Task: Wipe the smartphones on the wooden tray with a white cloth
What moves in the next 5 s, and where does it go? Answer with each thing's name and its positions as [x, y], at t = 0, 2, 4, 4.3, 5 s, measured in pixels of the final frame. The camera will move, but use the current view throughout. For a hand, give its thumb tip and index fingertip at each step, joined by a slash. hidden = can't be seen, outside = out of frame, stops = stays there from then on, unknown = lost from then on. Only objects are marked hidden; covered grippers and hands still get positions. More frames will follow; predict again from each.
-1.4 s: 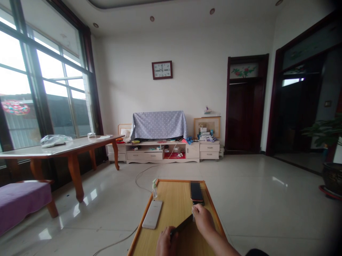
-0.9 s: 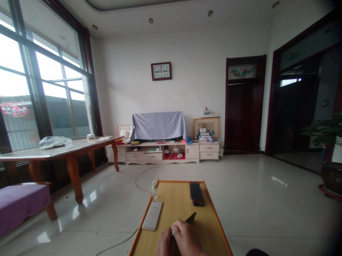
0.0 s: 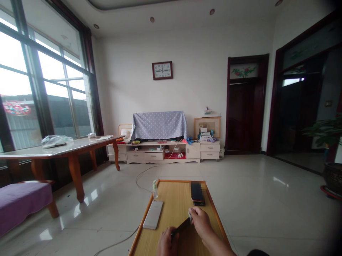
black smartphone: [183, 225] [182, 223] [185, 222] [188, 219] [179, 223]
small white cloth: [191, 215] [192, 221] [172, 236] [172, 236] [180, 217]
left hand: [178, 232]/[178, 234] [178, 231]/[177, 236] [179, 235]/[179, 235] [181, 234]/[179, 237] [179, 222]/[180, 220]
right hand: [191, 208]/[190, 215] [190, 217]/[192, 220] [172, 236]/[170, 237] [175, 235]/[172, 235] [181, 218]/[179, 216]

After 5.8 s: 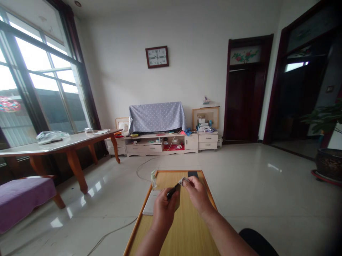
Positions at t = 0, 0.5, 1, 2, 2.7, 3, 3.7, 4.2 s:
black smartphone: [174, 191] [176, 192] [176, 195] [176, 195] [174, 199] [171, 201] stops
small white cloth: [183, 182] [184, 182] [181, 190] [183, 187] [183, 191] [176, 201] [171, 208] [172, 205]
left hand: [179, 193]/[177, 194] [179, 194]/[180, 192] [178, 193]/[179, 195] [177, 195]/[178, 194] [175, 201]/[176, 199] [172, 205]/[174, 207] [169, 208]/[171, 208] [169, 207]/[171, 204]
right hand: [184, 180]/[184, 184] [183, 184]/[187, 189] [181, 190]/[185, 195] [182, 189]/[185, 194] [181, 193]/[185, 199] [177, 202]/[181, 208] [172, 210]/[176, 215] [172, 208]/[176, 212]

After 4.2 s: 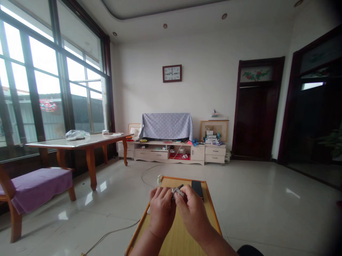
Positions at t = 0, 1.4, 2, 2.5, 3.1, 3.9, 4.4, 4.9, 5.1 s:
black smartphone: [176, 191] [176, 192] [176, 191] [174, 195] [176, 211] [183, 192] [180, 187] [185, 192] [185, 193]
small white cloth: [178, 192] [185, 184] [176, 193] [182, 187] [184, 189] [200, 187] [202, 180] [200, 176] [194, 181]
left hand: [176, 195]/[178, 194] [178, 195]/[179, 192] [175, 196]/[176, 197] [177, 196]/[177, 195] [179, 194]/[178, 199] [178, 195]/[181, 194] [180, 195]/[180, 194] [183, 200]/[185, 194] [183, 200]/[185, 195]
right hand: [179, 194]/[181, 198] [182, 187]/[185, 192] [176, 194]/[181, 200] [180, 189]/[184, 196] [181, 191]/[181, 192] [198, 180]/[201, 186] [200, 181]/[199, 179] [198, 177]/[198, 178] [194, 181]/[194, 183]

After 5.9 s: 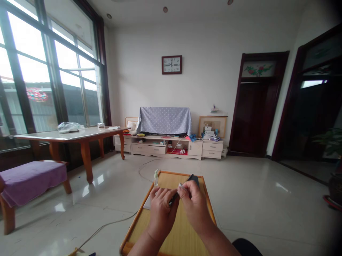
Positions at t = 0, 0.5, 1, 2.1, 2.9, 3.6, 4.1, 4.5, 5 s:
black smartphone: [176, 195] [180, 184] [178, 189] [181, 192] [178, 198] [177, 199] [177, 198] [182, 193] [179, 196]
small white cloth: [181, 187] [171, 193] [181, 185] [191, 180] [185, 186] [183, 188] [183, 187] [192, 180] [184, 191]
right hand: [181, 188]/[183, 192] [173, 194]/[175, 196] [180, 185]/[182, 188] [191, 179]/[193, 183] [187, 184]/[190, 188] [182, 188]/[184, 192] [183, 186]/[185, 191] [193, 178]/[193, 183] [184, 194]/[181, 192]

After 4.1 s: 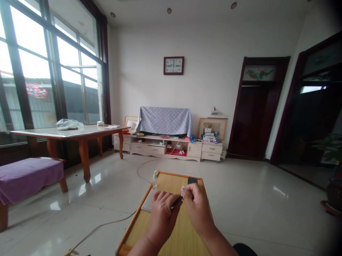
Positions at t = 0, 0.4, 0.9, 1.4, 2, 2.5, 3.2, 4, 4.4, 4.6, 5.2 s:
black smartphone: [178, 201] [183, 195] [180, 199] [181, 205] [183, 204] [182, 195] [178, 198] [179, 200] stops
small white cloth: [184, 189] [194, 183] [185, 194] [188, 201] [191, 193] [194, 180] [184, 186] [184, 189] [177, 196] [184, 190] [175, 199]
left hand: [179, 202]/[181, 200] [181, 203]/[183, 199] [181, 200]/[181, 201] [185, 206]/[179, 211] [185, 199]/[186, 199] [185, 199]/[183, 205] [181, 200]/[181, 205] stops
right hand: [184, 189]/[186, 194] [194, 181]/[194, 185] [185, 197]/[181, 194] [187, 203]/[184, 203] [191, 192]/[187, 196] [196, 181]/[194, 178] [184, 187]/[183, 190] [185, 188]/[184, 193] [180, 194]/[179, 197] [183, 190]/[183, 195] [179, 196]/[178, 200]

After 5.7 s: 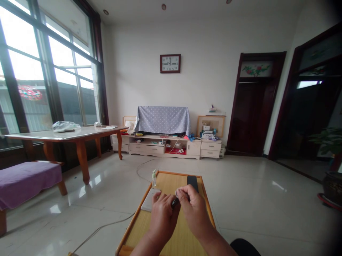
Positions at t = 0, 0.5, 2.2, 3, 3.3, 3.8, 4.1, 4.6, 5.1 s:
black smartphone: [175, 202] [176, 202] hidden [180, 216] [180, 202] [180, 195] [177, 189] [179, 196] [177, 198]
small white cloth: [178, 193] [180, 191] [186, 191] [191, 194] [197, 196] [198, 192] [200, 180] [192, 179] [187, 182]
right hand: [178, 193]/[177, 198] [180, 192]/[179, 196] [188, 189]/[187, 194] [187, 194]/[187, 199] [195, 184]/[196, 190] [200, 181]/[199, 189] [204, 179]/[199, 176] [188, 189]/[185, 178] [184, 188]/[180, 181]

